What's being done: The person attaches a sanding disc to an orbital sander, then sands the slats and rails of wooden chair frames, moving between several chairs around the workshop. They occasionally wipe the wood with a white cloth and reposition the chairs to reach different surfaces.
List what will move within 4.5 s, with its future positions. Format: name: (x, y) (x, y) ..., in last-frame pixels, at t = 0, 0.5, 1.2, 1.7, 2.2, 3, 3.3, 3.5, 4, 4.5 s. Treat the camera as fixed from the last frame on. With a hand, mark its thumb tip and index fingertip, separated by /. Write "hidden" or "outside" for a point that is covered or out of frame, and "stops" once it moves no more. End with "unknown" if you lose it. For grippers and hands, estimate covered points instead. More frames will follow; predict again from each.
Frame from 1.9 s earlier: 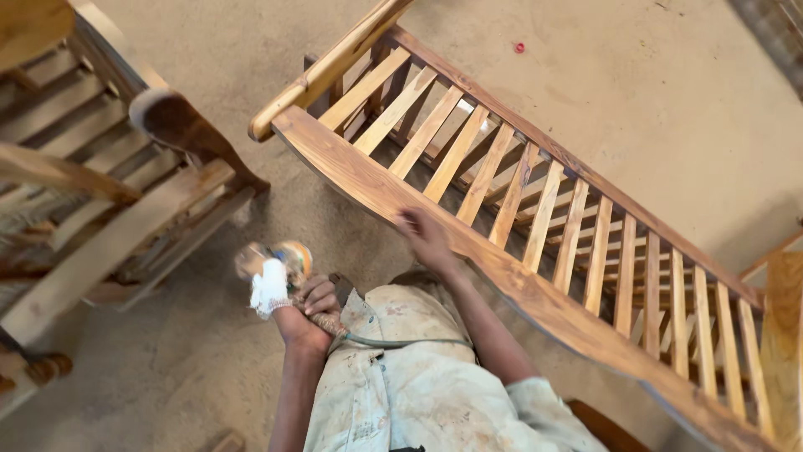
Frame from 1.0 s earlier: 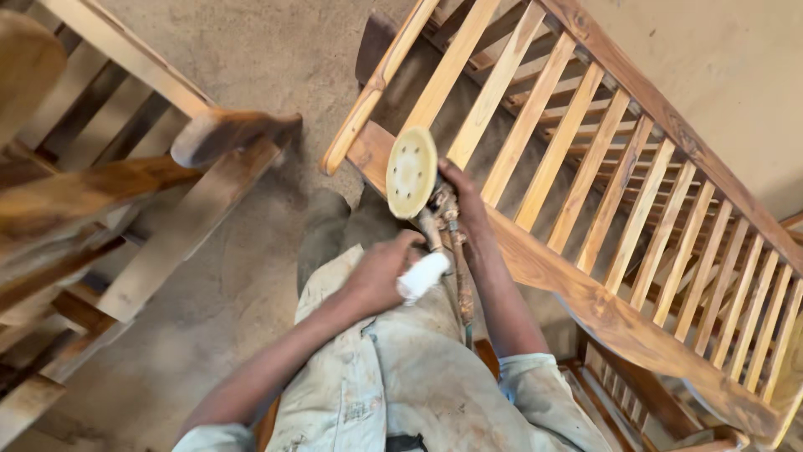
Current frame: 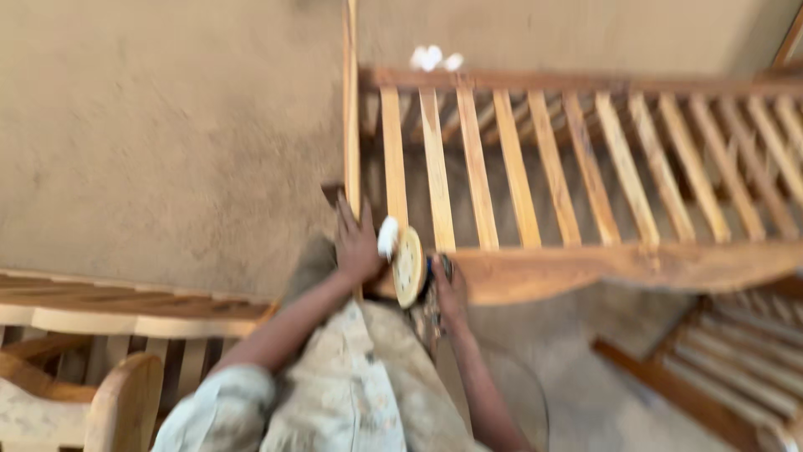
orbital sander: (418, 269) (420, 283) (387, 217) (402, 69) (354, 98) (360, 184) (362, 214) (351, 288) (326, 3) (347, 259)
blue-green air hose: (540, 389) (518, 350) (408, 351) (405, 180) hidden hidden hidden (336, 243) (278, 161) hidden
left hand: (395, 236)/(363, 187) (357, 187)/(352, 143) (191, 174)/(194, 170) (169, 143)/(174, 137) (226, 130)/(233, 119) (369, 61)/(380, 52) (357, 249)/(385, 246) (328, 314)/(354, 318) unknown
right hand: (436, 258)/(432, 258) (442, 270)/(441, 271) (399, 193)/(397, 217) (407, 35)/(410, 63) (358, 118)/(361, 96) (332, 41)/(354, 39) (327, 221)/(352, 222) (316, 293)/(343, 304) outside (354, 235)/(373, 241)

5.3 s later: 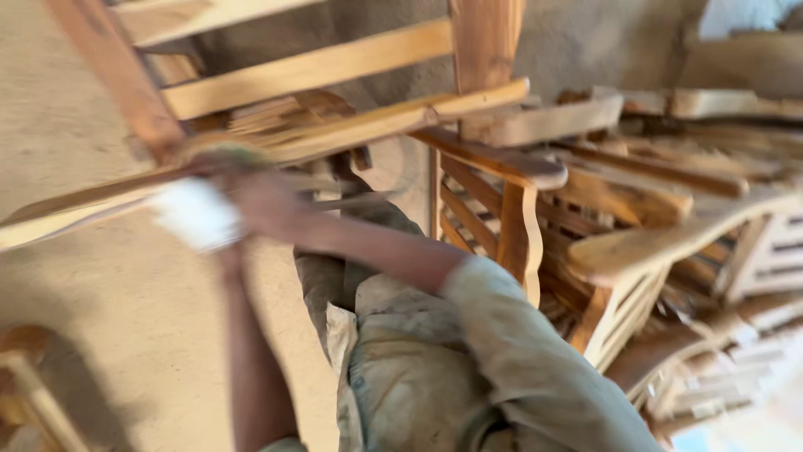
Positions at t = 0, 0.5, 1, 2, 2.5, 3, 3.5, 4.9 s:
orbital sander: (228, 169) (531, 77) (453, 134) (427, 244) (379, 251) (399, 233) (353, 171) (335, 169)
blue-green air hose: hidden (465, 198) (515, 222) (325, 195) (199, 292) (393, 222) (295, 96) (105, 62)
left hand: (228, 205)/(193, 188) (376, 217)/(384, 175) (245, 201)/(241, 163) (270, 263)/(286, 241) (222, 253)/(239, 233) (534, 222)/(556, 191) outside outside
right hand: (201, 207)/(181, 179) (525, 76)/(567, 61) (434, 148)/(446, 86) (447, 265)/(442, 246) (401, 267)/(391, 252) (409, 248)/(406, 229) (368, 167)/(364, 165) (349, 168)/(348, 168)

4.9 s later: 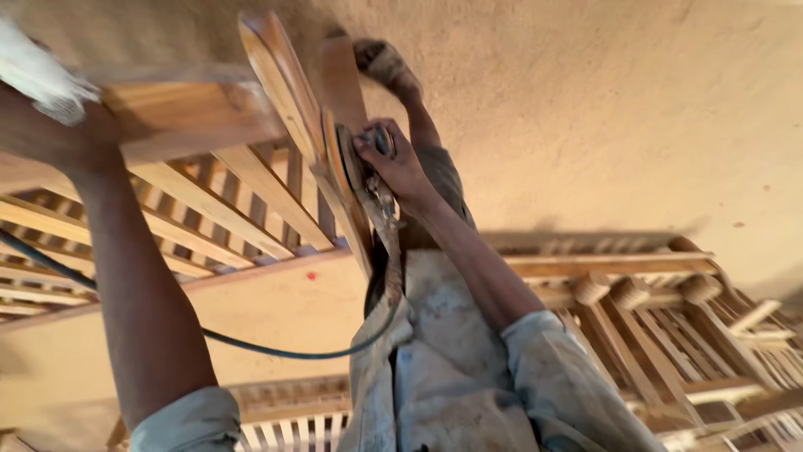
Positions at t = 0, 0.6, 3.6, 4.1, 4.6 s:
orbital sander: (358, 153) (336, 144) (345, 307) (367, 268) (309, 287)
blue-green air hose: (257, 349) (236, 337) hidden hidden hidden
left hand: (42, 61)/(26, 52) (9, 54)/(7, 46) unknown
right hand: (358, 139)/(362, 127) (340, 132)/(348, 104) (346, 328)/(350, 316) (368, 270)/(374, 255) (310, 302)/(302, 297)

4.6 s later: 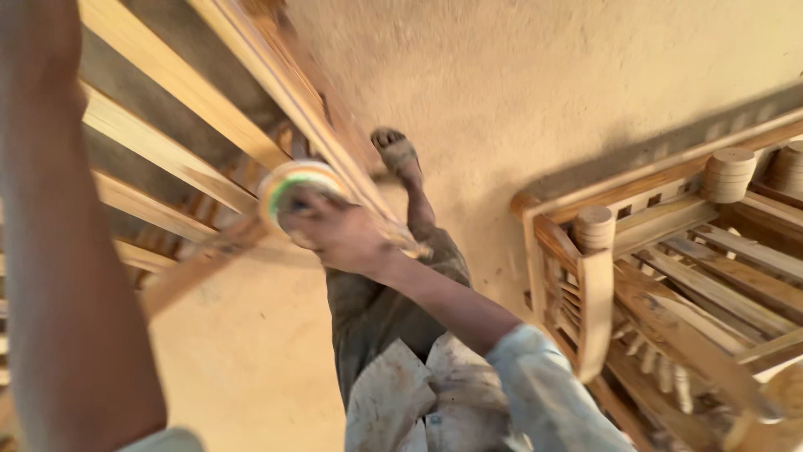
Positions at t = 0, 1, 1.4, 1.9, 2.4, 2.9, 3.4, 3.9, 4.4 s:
orbital sander: (302, 201) (283, 93) (252, 42) outside (307, 121) (470, 317) (501, 297) (541, 223) (451, 129)
blue-green air hose: hidden (323, 323) (350, 329) (313, 240) (106, 393) (272, 286) (236, 243) (234, 212) (319, 330)
left hand: (85, 53)/(80, 0) (229, 415)/(241, 394) (256, 397)/(263, 380) (271, 348)/(267, 340) (256, 388)/(252, 378) (268, 123)/(207, 71) (430, 225)/(398, 208) (389, 177)/(387, 170) (418, 203)/(411, 191)
right hand: (318, 231)/(293, 211) (278, 124)/(272, 97) (250, 45)/outside outside (299, 155)/(304, 116) (465, 311)/(496, 308) (496, 295)/(526, 286) (530, 227)/(567, 207) (451, 133)/(477, 100)

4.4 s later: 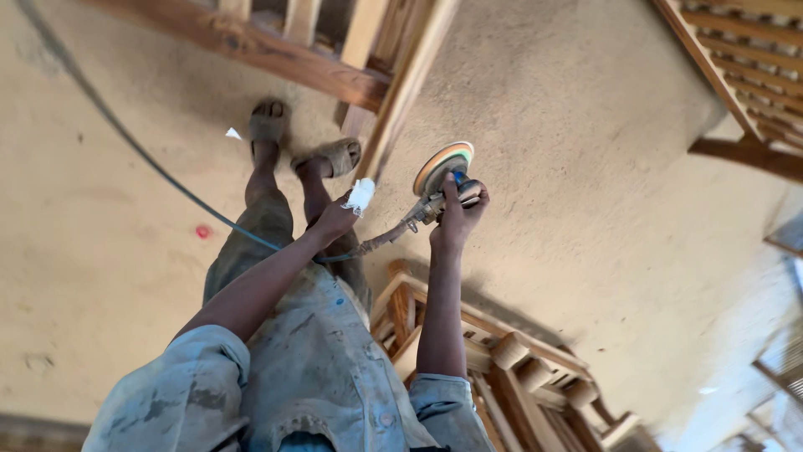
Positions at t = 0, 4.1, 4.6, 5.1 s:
orbital sander: (449, 180) (376, 174) (385, 128) (380, 84)
blue-green air hose: (207, 208) (312, 296) (315, 265) (269, 206)
left hand: (364, 202)/(363, 190) (373, 152)/(372, 150) (390, 91)/(384, 117) (385, 53)/(381, 86)
right hand: (451, 180)/(474, 181) (462, 75)/(454, 79) (491, 56)/(483, 36) (493, 63)/(481, 48)

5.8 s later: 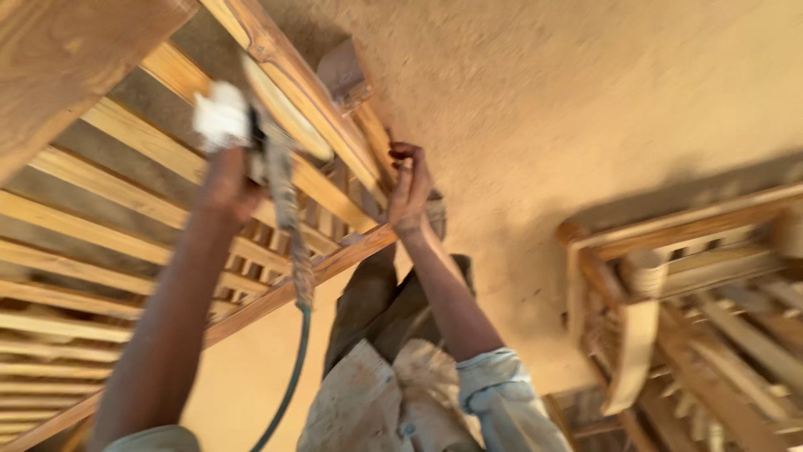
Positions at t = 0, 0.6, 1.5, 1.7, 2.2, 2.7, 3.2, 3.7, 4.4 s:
orbital sander: (270, 123) (310, 271) (328, 353) (345, 358) (384, 396) (436, 272) (436, 270) (507, 265) (396, 388)
blue-green air hose: (289, 389) (231, 428) outside outside outside (328, 384) (337, 370) (328, 365) outside
left hand: (248, 124)/(264, 132) (278, 270)/(289, 261) (313, 360)/(312, 342) (326, 360)/(329, 346) (368, 401)/(362, 379) (422, 274)/(412, 266) (430, 280)/(409, 274) (514, 273)/(507, 246) (399, 395)/(377, 376)
right hand: (410, 159)/(397, 148) (291, 123)/(258, 78) (460, 271)/(451, 255) (474, 276)/(466, 261) (458, 268)/(422, 262) (547, 332)/(549, 296) (572, 358)/(583, 329) (575, 324)/(583, 302) (434, 257)/(451, 254)

